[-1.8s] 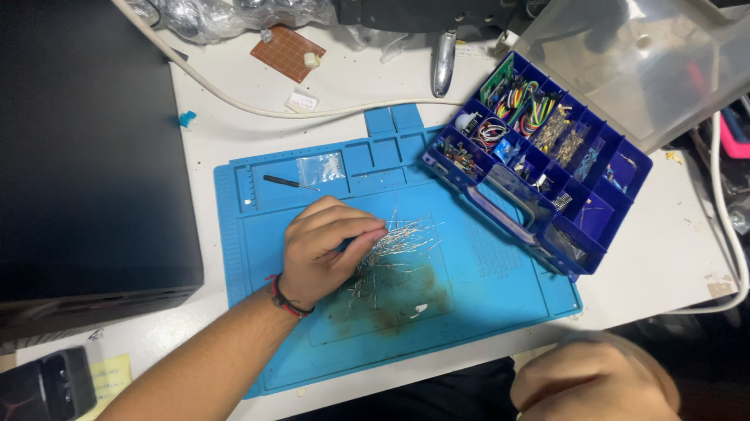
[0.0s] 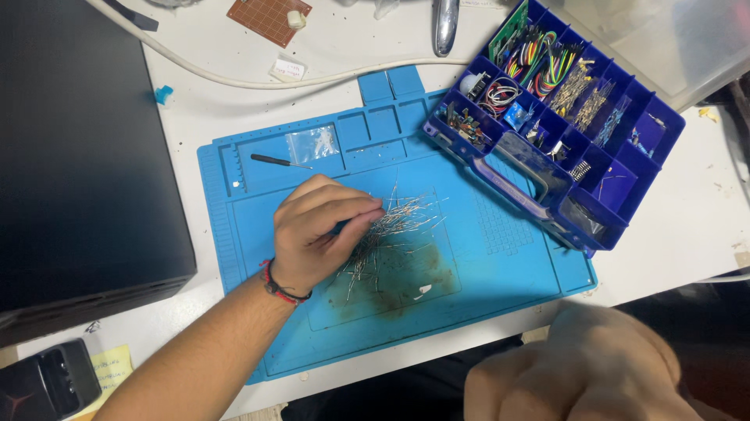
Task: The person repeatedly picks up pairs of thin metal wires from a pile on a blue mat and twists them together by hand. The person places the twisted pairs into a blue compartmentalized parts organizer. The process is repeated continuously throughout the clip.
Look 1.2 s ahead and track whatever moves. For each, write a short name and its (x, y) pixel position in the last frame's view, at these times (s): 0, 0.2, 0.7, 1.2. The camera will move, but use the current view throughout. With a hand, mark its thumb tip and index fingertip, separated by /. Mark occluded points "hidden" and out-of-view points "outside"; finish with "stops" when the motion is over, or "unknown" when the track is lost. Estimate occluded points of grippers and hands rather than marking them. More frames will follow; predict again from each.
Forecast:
left hand: (378, 212)/(377, 208) (376, 213)/(376, 211) (323, 189)/(359, 179) (339, 194)/(370, 182)
right hand: (584, 416)/(626, 399) (587, 324)/(582, 363) (387, 229)/(374, 202) (378, 234)/(379, 220)

